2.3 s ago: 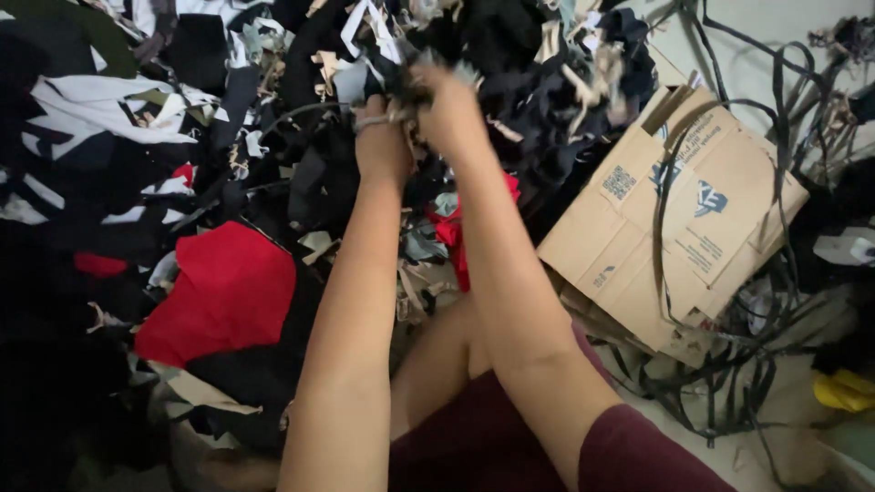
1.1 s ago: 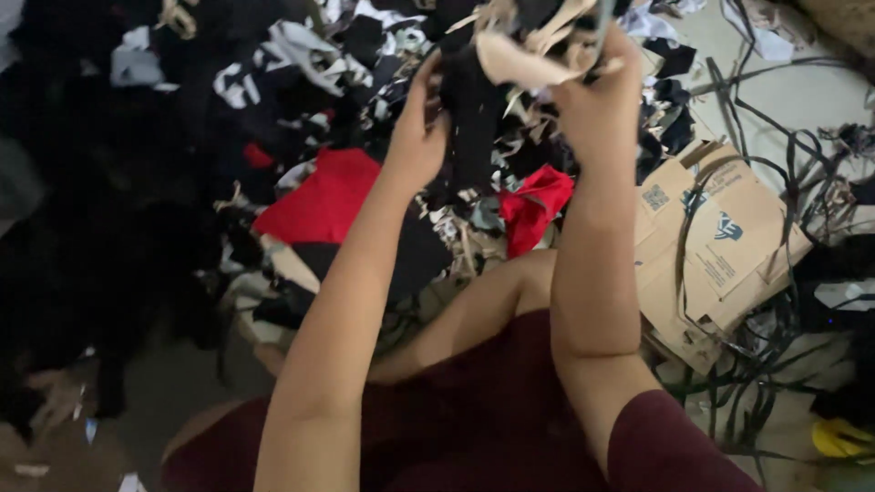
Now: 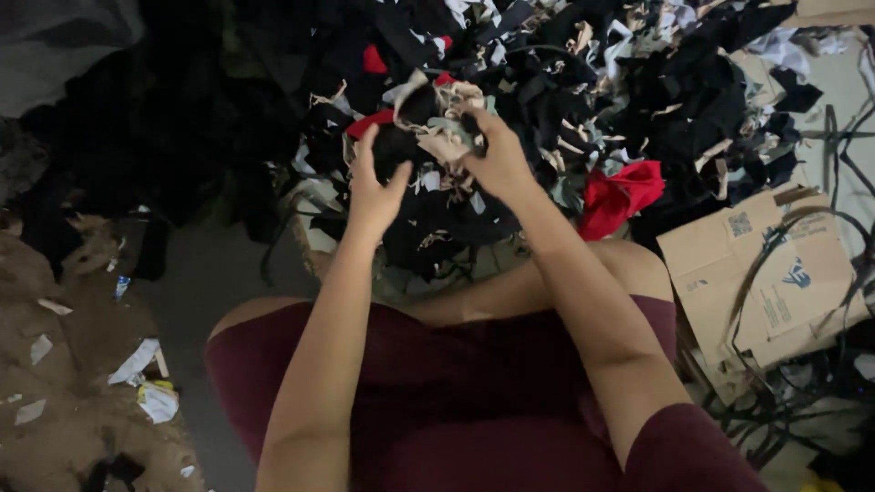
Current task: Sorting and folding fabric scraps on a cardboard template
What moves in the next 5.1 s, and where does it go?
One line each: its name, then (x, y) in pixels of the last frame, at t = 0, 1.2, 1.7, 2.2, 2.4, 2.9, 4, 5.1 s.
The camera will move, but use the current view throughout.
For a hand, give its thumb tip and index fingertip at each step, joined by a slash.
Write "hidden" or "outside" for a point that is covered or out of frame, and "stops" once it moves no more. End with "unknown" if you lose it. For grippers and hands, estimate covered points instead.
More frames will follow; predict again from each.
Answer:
bunch of beige and grey fabric scraps: (435, 126) (434, 145) (434, 147) (430, 150) (430, 149) (425, 147) (424, 149) (417, 142)
left hand: (408, 163)/(376, 129) (396, 168)/(390, 151) (411, 159)/(395, 130) (400, 174)/(380, 128) (399, 163)/(380, 122) (312, 136)/(289, 115) (351, 159)/(342, 131) (382, 140)/(377, 129)
right hand: (461, 151)/(463, 109) (455, 186)/(442, 175) (450, 153)/(450, 124) (467, 141)/(454, 124) (463, 145)/(455, 124) (458, 146)/(456, 123) (459, 138)/(450, 121) (444, 148)/(428, 129)

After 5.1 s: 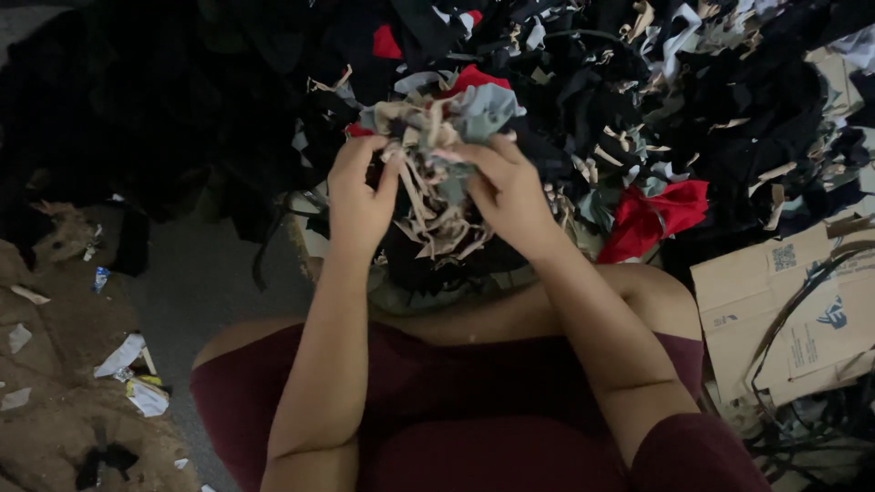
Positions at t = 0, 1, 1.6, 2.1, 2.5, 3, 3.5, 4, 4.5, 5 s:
bunch of beige and grey fabric scraps: (437, 161) (439, 170) (440, 174) (439, 175) (436, 180) (437, 180) (439, 181) (443, 193) (444, 192) (446, 186)
small black fabric scrap: hidden hidden hidden hidden hidden hidden (416, 178) (429, 175) (406, 150) (417, 165)
left hand: (395, 157)/(389, 142) (430, 184)/(434, 159) (437, 183)/(433, 169) (429, 173)/(413, 138) (430, 174)/(420, 134) (442, 179)/(427, 136) (410, 162)/(398, 164) (379, 166)/(385, 153) (405, 162)/(380, 138) (442, 192)/(417, 154)
right hand: (469, 170)/(452, 148) (461, 191)/(457, 165) (460, 210)/(451, 178) (460, 174)/(461, 133) (463, 152)/(465, 118) (438, 161)/(449, 124) (465, 141)/(467, 144) (455, 186)/(455, 146) (442, 199)/(444, 162) (464, 194)/(454, 171)

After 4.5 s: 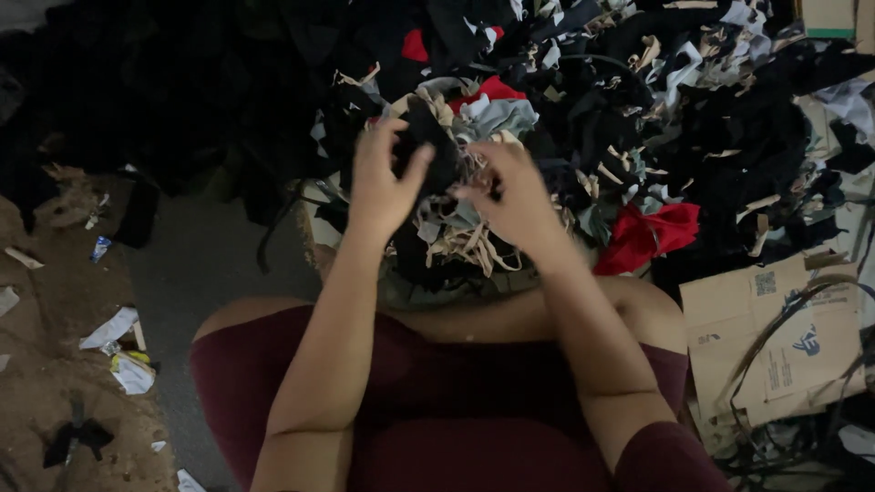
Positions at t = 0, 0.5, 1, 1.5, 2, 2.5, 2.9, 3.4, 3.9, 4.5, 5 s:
bunch of beige and grey fabric scraps: (461, 184) (461, 182) (463, 182) (459, 186) (453, 188) (456, 183) (464, 178) (464, 177) (459, 173) (462, 176) (456, 166)
small black fabric scrap: (427, 144) (434, 161) (427, 150) (416, 158) stops
left hand: (427, 153)/(405, 130) (456, 188)/(435, 150) (454, 177)/(447, 149) (468, 180)/(442, 128) (447, 169)/(444, 132) (427, 220)/(433, 190) (453, 252)/(443, 225) (462, 254)/(455, 227) (449, 230)/(448, 203) (451, 217)/(440, 184) (451, 200)/(448, 166)
right hand: (459, 191)/(465, 156) (477, 191)/(470, 169) (489, 165)/(485, 144) (474, 158)/(486, 111) (470, 186)/(469, 180) (430, 263)/(425, 241) (491, 252)/(489, 233) (510, 238)/(524, 214) (489, 255)/(491, 222) (486, 226)/(496, 209) (456, 216)/(458, 187)

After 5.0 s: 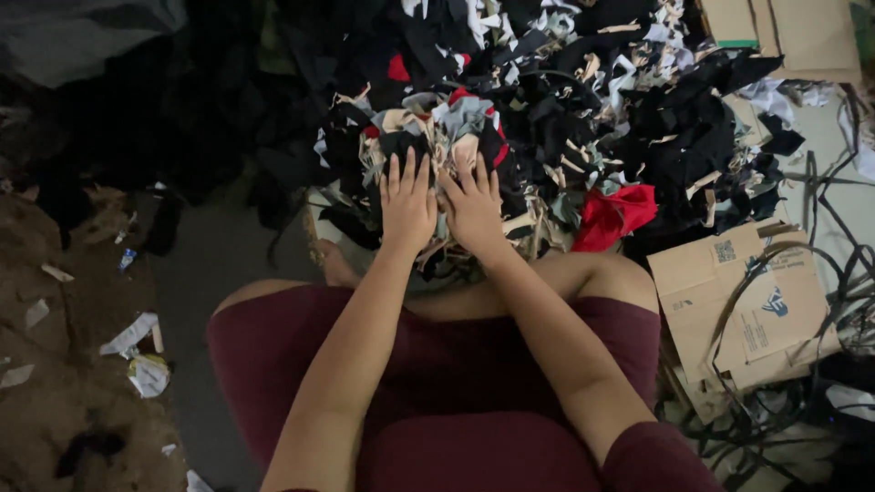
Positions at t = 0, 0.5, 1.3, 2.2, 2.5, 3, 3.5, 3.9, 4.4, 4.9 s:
curved black fabric piece: hidden hidden hidden hidden hidden (498, 165) (460, 147) (458, 198) (440, 189) (438, 199)
left hand: (434, 183)/(429, 154) (428, 170)/(417, 137) (429, 163)/(410, 136) (459, 180)/(433, 142) (457, 177)/(445, 143) (463, 180)/(454, 145) (427, 150)/(422, 145) (452, 166)/(467, 157) (406, 147)/(410, 141) (402, 147)/(407, 142)
right hand: (439, 196)/(438, 171) (440, 173)/(448, 141) (434, 169)/(438, 133) (445, 163)/(454, 131) (457, 153)/(463, 122) (515, 120)/(525, 106) (416, 196)/(418, 199) (468, 162)/(465, 132) (470, 181)/(463, 184) (492, 211)/(492, 195)

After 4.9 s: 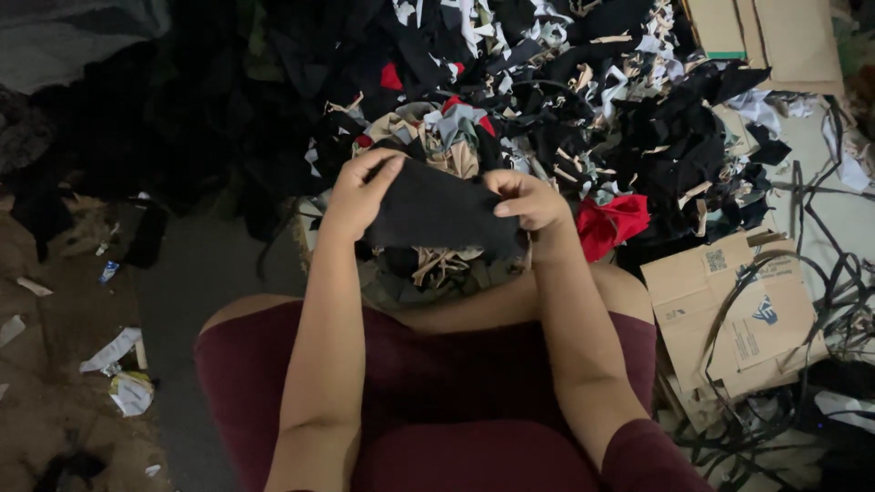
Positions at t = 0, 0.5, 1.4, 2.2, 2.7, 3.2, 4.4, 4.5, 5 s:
curved black fabric piece: (437, 209) (430, 163) (449, 148) (465, 154) stops
tapered black fabric piece: hidden hidden hidden hidden hidden hidden (562, 131) (561, 133) (606, 119)
left hand: (401, 158)/(407, 152) (368, 146)/(357, 139) (470, 146)/(481, 119) (447, 157)/(451, 120) (433, 170)/(430, 133) (431, 172)/(427, 134) (538, 157)/(547, 120) (541, 145)/(549, 127) (599, 87)/(596, 83)
right hand: (492, 221)/(491, 205) (487, 145)/(497, 125) (498, 135)/(508, 128) (514, 201)/(527, 208) (440, 183)/(460, 140) (434, 170)/(454, 132) (547, 132)/(552, 131) (556, 129)/(558, 130) (595, 125)/(604, 128)

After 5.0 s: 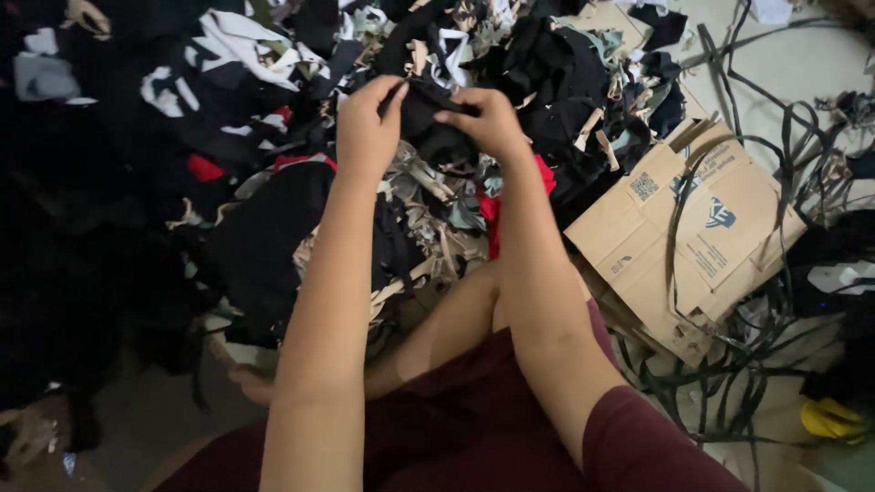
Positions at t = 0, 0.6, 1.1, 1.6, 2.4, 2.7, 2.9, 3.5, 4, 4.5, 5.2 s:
tapered black fabric piece: (427, 120) (261, 156) (271, 268) (250, 300) (288, 327) (257, 254) (284, 263) (276, 278) (276, 268) (271, 247) (271, 247)
left hand: (403, 87)/(403, 81) (96, 181)/(88, 147) (235, 349)/(247, 332) (254, 362)/(255, 345) (188, 292)/(216, 278) (192, 232)/(203, 213) (218, 232)/(215, 221) (206, 252)/(193, 241) (209, 245)/(197, 245) (309, 250)/(286, 219) (314, 249)/(291, 219)
right hand: (436, 115)/(449, 114) (440, 136)/(409, 102) (402, 222)/(370, 218) (374, 274)/(389, 277) (319, 355)/(315, 309) (331, 321)/(331, 280) (340, 326)/(341, 303) (335, 358)/(319, 355) (343, 349)/(325, 347) (314, 272)/(301, 238) (412, 193)/(412, 175)

